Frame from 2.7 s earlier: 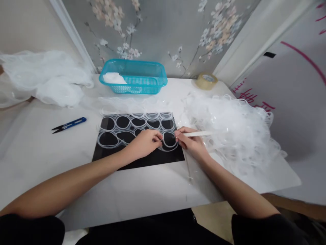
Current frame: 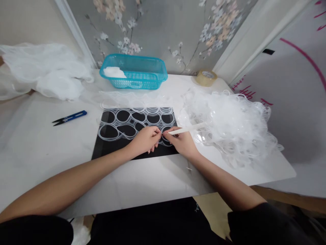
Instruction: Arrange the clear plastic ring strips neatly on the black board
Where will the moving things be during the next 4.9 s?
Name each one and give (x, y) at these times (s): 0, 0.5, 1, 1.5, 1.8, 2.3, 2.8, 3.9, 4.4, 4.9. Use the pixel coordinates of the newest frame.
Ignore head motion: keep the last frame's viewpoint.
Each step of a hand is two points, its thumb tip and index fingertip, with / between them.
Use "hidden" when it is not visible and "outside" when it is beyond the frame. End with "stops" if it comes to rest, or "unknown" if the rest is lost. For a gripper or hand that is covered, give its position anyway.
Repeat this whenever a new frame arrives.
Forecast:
white craft knife: (186, 129) (184, 126) (233, 112) (223, 99) (193, 76) hidden hidden (212, 151) (195, 144) (191, 101)
sheet of clear plastic rings: (137, 118) (137, 118) (137, 118) (137, 118) (137, 118) (137, 118) (137, 120) (139, 138) (139, 142) (143, 134)
clear plastic ring: (168, 133) (169, 133) (167, 133) (163, 131) (158, 128) (146, 120) (168, 137) hidden hidden hidden
left hand: (161, 135)/(161, 138) (163, 135)/(162, 140) (160, 134)/(160, 138) (158, 118)/(157, 109) (144, 121)/(152, 105) (115, 102)/(114, 117) (131, 130)/(130, 141) (87, 175)/(73, 186) (117, 136)/(124, 134) (118, 122)/(121, 110)
right hand: (164, 133)/(165, 136) (164, 132)/(164, 136) (207, 111)/(203, 114) (194, 108)/(188, 114) (163, 103)/(160, 114) (177, 64)/(167, 97) (223, 119)/(170, 130) (200, 174)/(198, 174) (182, 161)/(176, 158) (173, 106)/(172, 106)

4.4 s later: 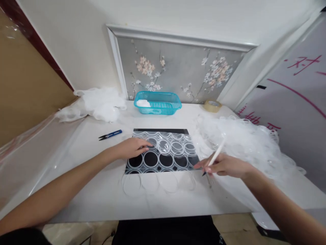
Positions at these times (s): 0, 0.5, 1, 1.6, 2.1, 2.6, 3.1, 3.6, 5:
white craft knife: (215, 156) (206, 122) (153, 148) (152, 150) (165, 142) (182, 132) (192, 124) (191, 126) (162, 183)
clear plastic ring: (135, 161) (135, 161) (135, 161) (135, 161) (151, 155) (168, 148) (187, 146) (178, 143) (158, 159)
left hand: (148, 147)/(152, 147) (146, 137)/(148, 128) (129, 175)/(132, 172) (130, 184)/(135, 181) (130, 186)/(135, 179) (134, 168)/(138, 161) (175, 139)/(174, 139) (173, 136)/(172, 138) (146, 182)/(151, 174)
right hand: (205, 169)/(198, 169) (191, 126)/(190, 126) (137, 163)/(138, 162) (136, 165)/(137, 167) unknown

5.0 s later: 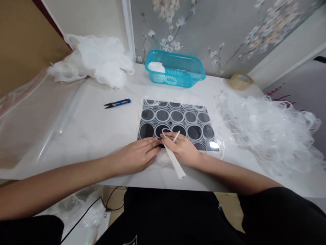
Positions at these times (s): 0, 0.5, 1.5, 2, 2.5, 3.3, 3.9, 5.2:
white craft knife: (173, 159) (196, 115) (192, 133) (189, 131) (180, 153) (223, 122) (202, 129) (265, 105)
clear plastic ring: (171, 135) (179, 133) hidden hidden (176, 128) (202, 130) (194, 131) hidden
left hand: (158, 157)/(161, 149) (156, 156)/(159, 149) (158, 156)/(161, 149) (158, 157)/(161, 149) (157, 159)/(161, 151) (179, 162)/(177, 147) (179, 161)/(177, 148) (178, 154)/(180, 147)
right hand: (165, 142)/(161, 143) (177, 122)/(177, 123) (169, 133)/(167, 131) (164, 137)/(163, 139) (170, 131)/(166, 130) (209, 118)/(207, 119) (181, 135)/(180, 136) (228, 103)/(223, 106)

